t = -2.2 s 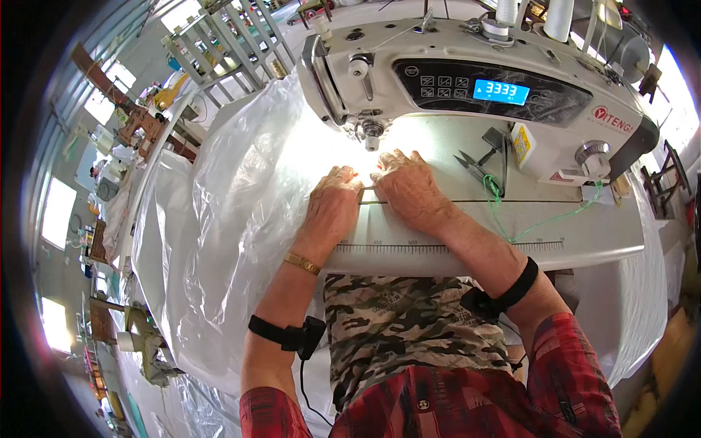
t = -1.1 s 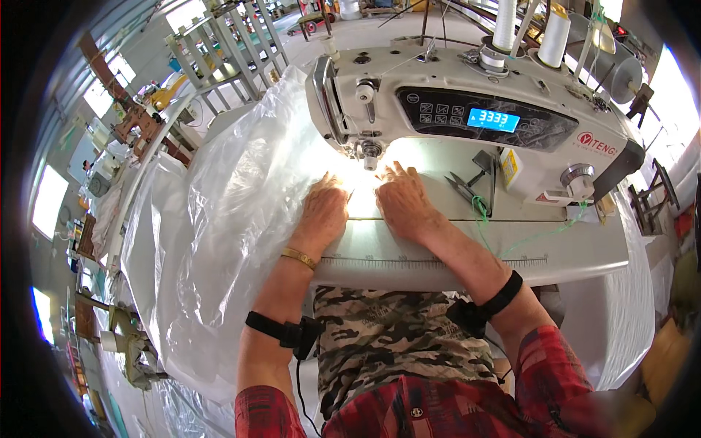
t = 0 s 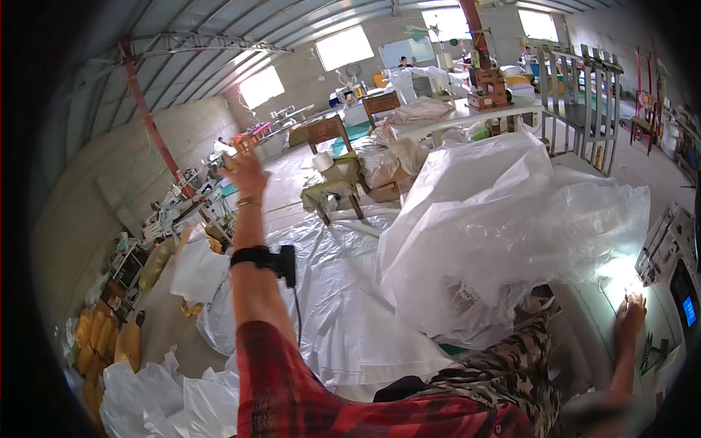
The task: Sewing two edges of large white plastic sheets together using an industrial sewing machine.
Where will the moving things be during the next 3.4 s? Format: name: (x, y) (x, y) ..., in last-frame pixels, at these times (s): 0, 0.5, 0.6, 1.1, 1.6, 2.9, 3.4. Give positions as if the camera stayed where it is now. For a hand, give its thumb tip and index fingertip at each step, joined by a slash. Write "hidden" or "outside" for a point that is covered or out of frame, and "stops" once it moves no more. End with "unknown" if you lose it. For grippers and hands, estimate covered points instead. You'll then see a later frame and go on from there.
large translucent white plastic sheet: (493, 230) (486, 229) (488, 228) (493, 234) (544, 231) (468, 240) (515, 233)
left hand: (263, 175)/(241, 136) (397, 298)/(406, 272) (404, 310)/(412, 284) (434, 345)/(445, 321) (473, 207)/(474, 180) (365, 157)/(358, 141) (528, 221)/(530, 209)
right hand: (623, 298)/(626, 288) (623, 295)/(626, 286) (624, 296)/(627, 287) (622, 304)/(626, 296) (614, 306)/(619, 301) (583, 334)/(586, 326) (484, 313)/(479, 303)

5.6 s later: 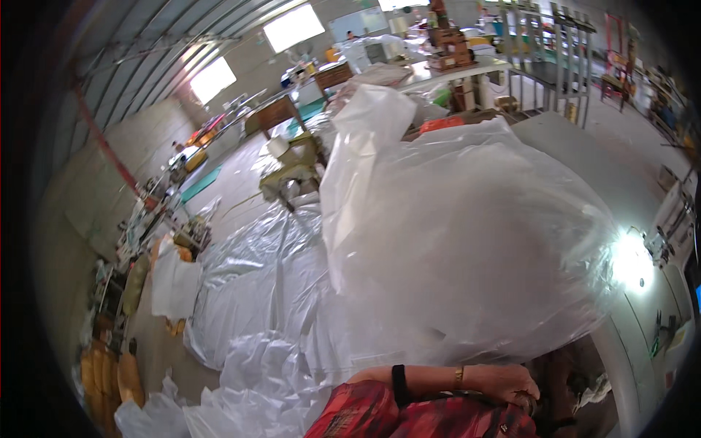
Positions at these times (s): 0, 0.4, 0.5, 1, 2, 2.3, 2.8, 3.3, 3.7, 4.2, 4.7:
left hand: (524, 402)/(538, 394) (512, 385)/(518, 383) (512, 385)/(519, 382) (513, 381)/(520, 380) (505, 378)/(512, 374) (523, 377)/(550, 356) (538, 303)/(504, 219) (536, 389)/(560, 367) (540, 359)/(560, 335) (572, 267)/(597, 233) (529, 94)/(567, 59)

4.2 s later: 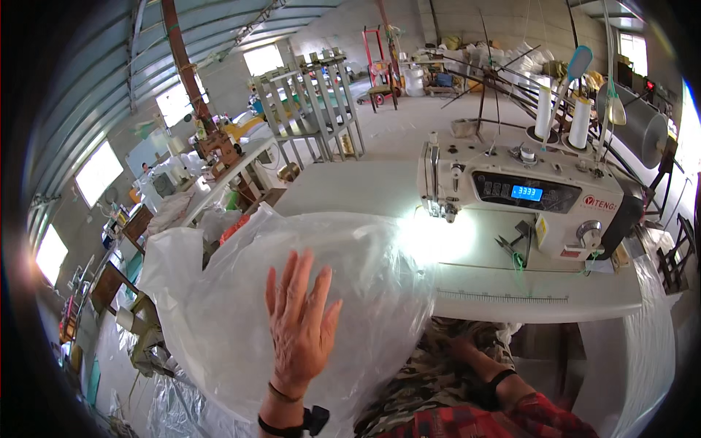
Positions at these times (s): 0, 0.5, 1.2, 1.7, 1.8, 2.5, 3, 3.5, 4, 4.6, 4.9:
large translucent white plastic sheet: (279, 312) (279, 312) (293, 304) (299, 302) (296, 304) (303, 306) (303, 311) (304, 314) (301, 316) (304, 305) (308, 301)
left hand: (335, 305)/(330, 270) (223, 205)/(233, 158) (359, 309)/(367, 281) (386, 313)/(381, 283) (375, 313)/(369, 290) (395, 344)/(389, 331) (409, 362)/(407, 363) (400, 365)/(400, 364) (396, 379)/(407, 355) (406, 377)/(404, 357) (404, 367)/(407, 355)
right hand: (442, 352)/(443, 345) (442, 354)/(437, 345) (396, 339)/(389, 331) (389, 357)/(384, 363) (385, 361)/(381, 365) (405, 382)/(395, 381) (399, 394)/(402, 391) (412, 381)/(406, 375) (433, 260)/(429, 257) (426, 260)/(425, 248) (423, 264)/(432, 249)

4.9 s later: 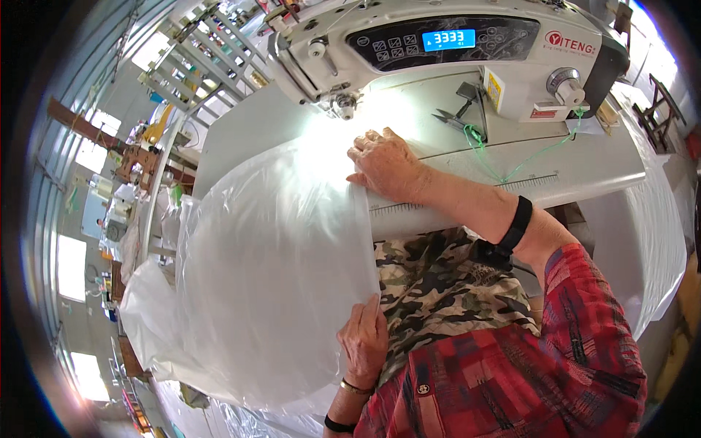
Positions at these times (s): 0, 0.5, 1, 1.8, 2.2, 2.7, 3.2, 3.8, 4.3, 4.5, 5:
large translucent white plastic sheet: (263, 268) (258, 241) (247, 240) (238, 264) (235, 269) (238, 267) (251, 276) (263, 284) (266, 288) (266, 289) (261, 284)
left hand: (379, 310)/(376, 296) (361, 237)/(360, 228) (350, 189)/(345, 177) (286, 214)/(268, 197) (286, 213)/(268, 197) (285, 213)/(267, 197) (285, 231)/(269, 213) (356, 297)/(343, 284) (372, 315)/(357, 299) (367, 313)/(361, 304) (372, 319)/(369, 317)
right hand: (352, 179)/(357, 156) (355, 191)/(364, 169) (379, 185)/(365, 169) (358, 261)/(355, 260) (333, 319)/(325, 310) (351, 287)/(348, 283) (427, 315)/(423, 311) (364, 317)/(362, 304) (370, 345)/(372, 339) (389, 332)/(394, 320) (391, 324)/(394, 322)

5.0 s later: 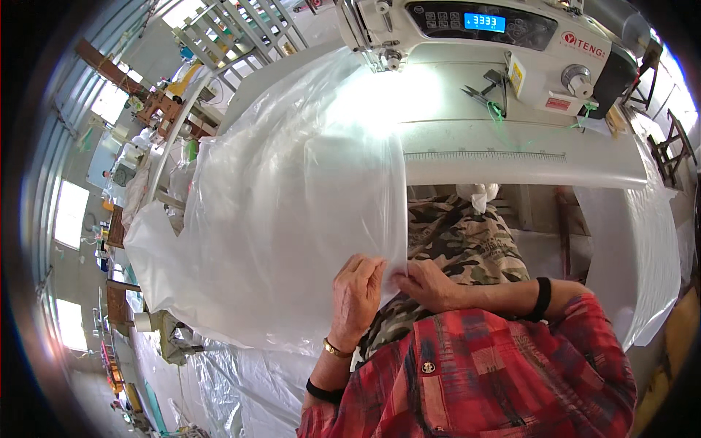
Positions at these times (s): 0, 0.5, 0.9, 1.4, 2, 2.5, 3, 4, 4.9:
large translucent white plastic sheet: (274, 214) (272, 215) (264, 209) (265, 213) (266, 207) (278, 181) (270, 166) (261, 198) (265, 197)
left hand: (379, 263)/(376, 261) (386, 267)/(385, 269) (372, 269)/(368, 272) (379, 280)/(380, 274) (379, 296)/(380, 263) (381, 257)/(385, 242) (374, 169)/(377, 161) (307, 162)/(299, 148) (305, 161)/(295, 146)
right hand: (394, 276)/(397, 277) (388, 308)/(390, 302) (385, 264)/(382, 256) (401, 264)/(396, 256) (381, 135)/(386, 117) (382, 137)/(394, 123) (392, 143)/(393, 132) (389, 209)/(383, 201) (362, 238)/(363, 239)

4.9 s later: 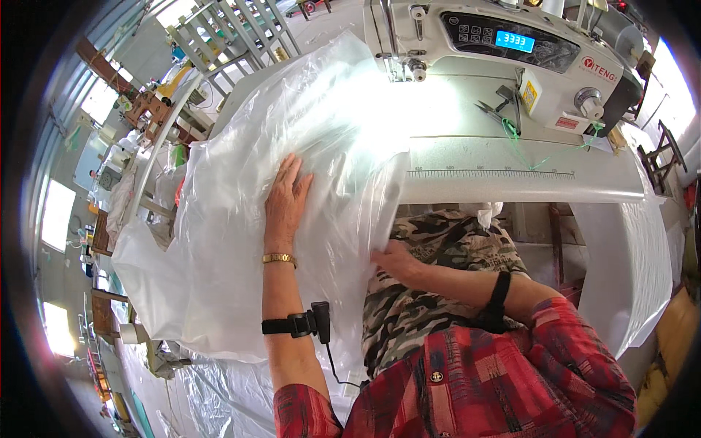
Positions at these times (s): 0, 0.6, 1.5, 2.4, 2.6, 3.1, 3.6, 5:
large translucent white plastic sheet: (263, 214) (271, 219) (286, 216) (291, 218) (286, 222) (302, 218) (298, 221) (278, 231)
left hand: (308, 175)/(296, 158) (320, 193)/(307, 171) (368, 265)/(366, 261) (387, 283)/(374, 288) (385, 283)/(378, 285) (406, 293)/(392, 287) (408, 290)/(407, 287) (413, 284)/(409, 270)
right hand: (366, 256)/(365, 257) (419, 263)/(409, 259) (416, 291)/(411, 289) (403, 290)/(394, 273) (390, 297)/(383, 294) (399, 353)/(401, 341) (411, 294)/(412, 287) (395, 145)/(407, 126)

